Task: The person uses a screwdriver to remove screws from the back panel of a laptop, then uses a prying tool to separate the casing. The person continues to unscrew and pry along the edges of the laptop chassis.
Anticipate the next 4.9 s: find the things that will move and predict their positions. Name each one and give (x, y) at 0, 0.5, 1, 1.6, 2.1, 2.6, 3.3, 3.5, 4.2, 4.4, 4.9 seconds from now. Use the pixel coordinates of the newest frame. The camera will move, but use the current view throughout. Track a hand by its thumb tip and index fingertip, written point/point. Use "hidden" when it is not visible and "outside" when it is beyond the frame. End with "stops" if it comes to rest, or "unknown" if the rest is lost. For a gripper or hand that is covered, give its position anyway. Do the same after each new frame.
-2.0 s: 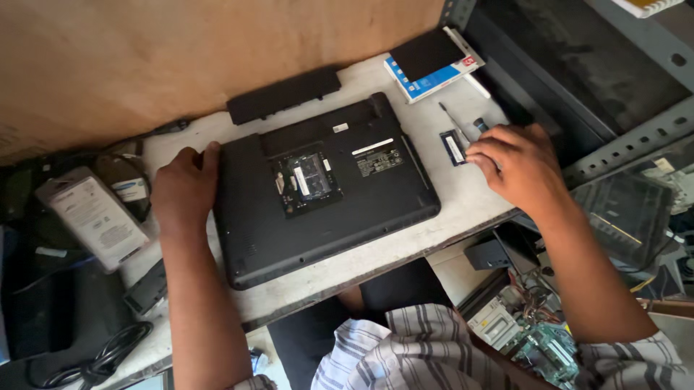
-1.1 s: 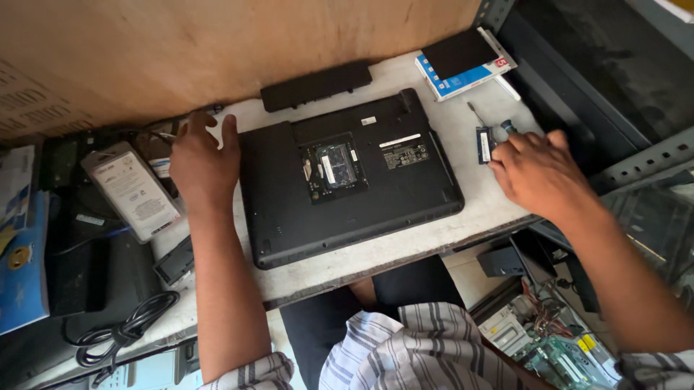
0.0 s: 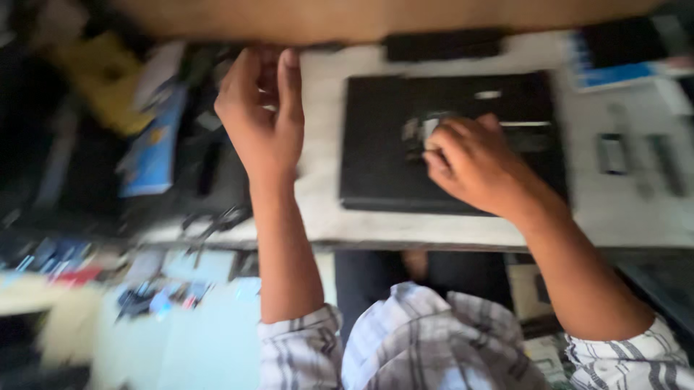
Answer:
RAM module with white label: (612, 154) (612, 154) (612, 154) (605, 158) (617, 152) (622, 135) (640, 63) (640, 63) (638, 61) (659, 35) (646, 15)
metal prying tool: (631, 149) (631, 149) (631, 149) (631, 149) (603, 143) (638, 103) (693, 38) (665, 75) (590, 176) stops
left hand: (287, 60)/(281, 78) (183, 173)/(196, 176) (259, 140)/(265, 151) (383, 65)/(375, 67) (385, 66)/(376, 67) (382, 68)/(373, 68) (390, 75)/(380, 77) (393, 72)/(384, 72) (401, 73)/(393, 71) (398, 76)/(390, 73) (437, 128)/(437, 76)
right hand: (429, 159)/(438, 152) (262, 176)/(270, 164) (473, 128)/(476, 119) (614, 158)/(633, 145) (608, 161)/(637, 143) (622, 130)/(636, 125) outside/(691, 42) (643, 131)/(651, 141) (620, 80)/(666, 55) (652, 54)/(670, 44) (628, 35)/(647, 22)

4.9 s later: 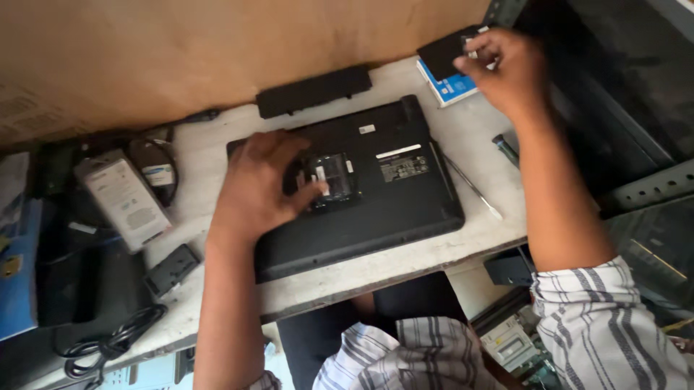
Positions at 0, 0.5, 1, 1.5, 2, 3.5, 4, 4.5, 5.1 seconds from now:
RAM module with white label: (470, 46) (470, 60) stops
metal prying tool: (470, 184) (470, 184) (478, 195) (476, 193) hidden (482, 212) (478, 204) (475, 195) (490, 176)
left hand: (320, 188)/(303, 142) (434, 209)/(450, 192) (450, 199)/(445, 202) (453, 199)/(456, 195) (306, 171)/(329, 139) (294, 156)/(299, 145) stops
right hand: (461, 64)/(471, 51) (449, 89)/(458, 80) (457, 81)/(468, 72) (457, 84)/(465, 75) (451, 196)/(452, 167) (447, 203)/(443, 200) (451, 217)/(453, 187) (475, 201)/(479, 187) (487, 187)/(482, 177)

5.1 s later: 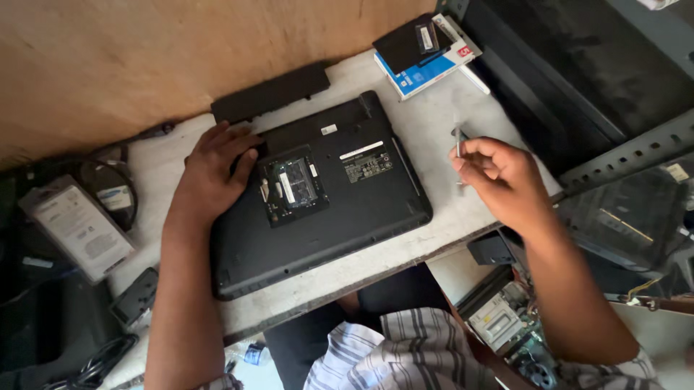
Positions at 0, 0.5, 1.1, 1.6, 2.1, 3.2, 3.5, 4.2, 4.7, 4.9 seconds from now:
metal prying tool: (459, 155) (473, 163) (462, 166) (454, 167) (441, 169) (439, 173) (441, 169) (460, 141) (433, 121) (422, 125)
left hand: (253, 154)/(257, 140) (256, 152)/(259, 138) (256, 152)/(260, 140) (255, 153)/(258, 139) (405, 250)/(401, 159) (401, 240)/(413, 180) (404, 239)/(409, 178) (348, 214)/(324, 129) (242, 174)/(200, 138) (255, 180)/(215, 140)
right hand: (456, 167)/(450, 157) (443, 180)/(450, 173) (428, 180)/(440, 176) (423, 181)/(438, 177) (421, 185)/(427, 181) (421, 186)/(432, 179) (425, 184)/(431, 175) (446, 166)/(451, 157) (456, 154)/(454, 157) (456, 160)/(450, 158)

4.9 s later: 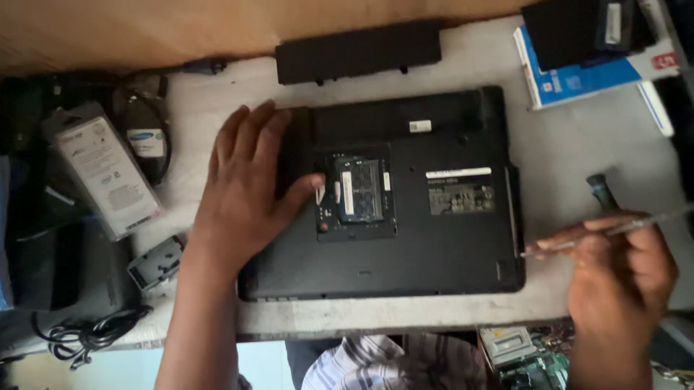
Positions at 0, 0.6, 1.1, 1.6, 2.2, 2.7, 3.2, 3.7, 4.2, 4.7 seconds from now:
metal prying tool: (613, 230) hidden hidden (570, 231) (659, 289) (543, 234) (492, 202) stops
green and black screwdriver: (609, 203) (609, 203) (609, 203) (609, 203) (609, 203) (609, 203) (519, 189) (413, 172) (407, 185) (377, 199)
left hand: (319, 179)/(281, 113) (325, 168)/(296, 105) (328, 164)/(295, 101) (324, 177)/(293, 111) (315, 187)/(286, 120) (348, 247)/(328, 224) outside (206, 342)/(224, 349) (279, 151)/(257, 114) (284, 148)/(265, 118)
right hand: (594, 237)/(585, 230) (574, 245)/(580, 230) (564, 237)/(570, 226) (589, 243)/(597, 230) (585, 239)/(601, 230) (552, 212)/(562, 206) unknown

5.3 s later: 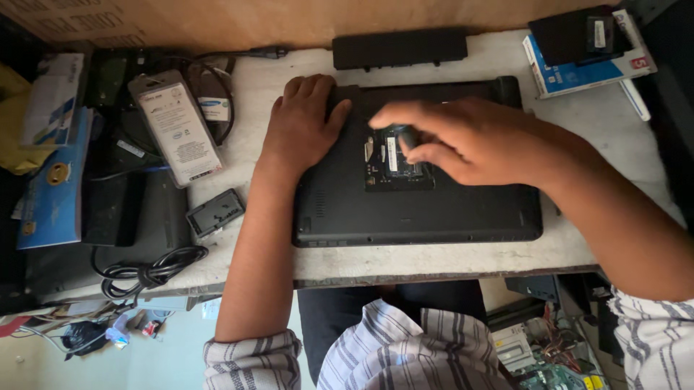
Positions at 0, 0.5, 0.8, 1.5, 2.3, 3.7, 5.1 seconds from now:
green and black screwdriver: (410, 146) (403, 151) (385, 155) (386, 144) (647, 170) (555, 194) (573, 192)
left hand: (346, 106)/(331, 80) (363, 126)/(341, 80) (363, 123)/(343, 79) (355, 127)/(342, 78) (359, 124)/(345, 81) stops
right hand: (417, 157)/(379, 120) (412, 163)/(370, 130) (402, 166)/(343, 139) (392, 160)/(341, 112) (646, 169)/(666, 153) (527, 188)/(535, 201) (557, 185)/(553, 182)

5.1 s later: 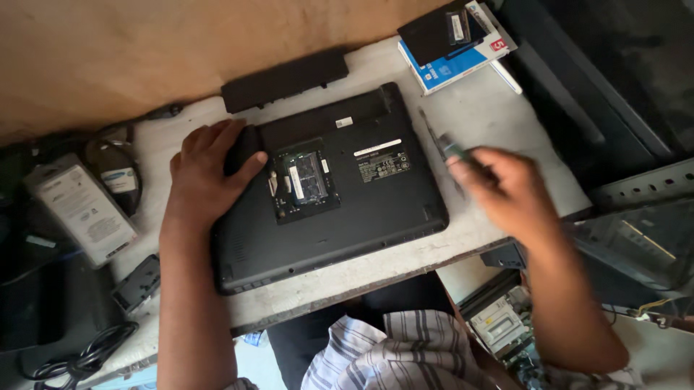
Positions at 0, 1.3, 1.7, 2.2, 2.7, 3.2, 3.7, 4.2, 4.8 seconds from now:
black laptop: (325, 187) (325, 187) (331, 199) (326, 189) (319, 197) (316, 192) (325, 194) (324, 195) (314, 233)
metal prying tool: (440, 148) (450, 154) (446, 184) (417, 112) (276, 81) (577, 65) (538, 109) (408, 139) (438, 313)
green and black screwdriver: (479, 171) (507, 173) stops
long black laptop battery: (285, 79) (285, 79) (285, 79) (285, 79) (284, 82) (523, 77) (518, 127) (519, 142) (519, 142)
left hand: (264, 158)/(241, 121) (291, 269)/(190, 245) (297, 275)/(215, 224) (406, 314)/(382, 261) (410, 295)/(394, 248) (412, 287)/(394, 243) (415, 292)/(399, 248) (430, 288)/(393, 248) (331, 379)/(296, 312)
right hand: (459, 170)/(458, 167) (458, 165)/(455, 166) (462, 193)/(447, 199) (436, 108)/(434, 107) (312, 81)/(307, 72) (559, 108)/(564, 95) (530, 136)/(551, 127) (401, 133)/(420, 125) (429, 296)/(436, 240)

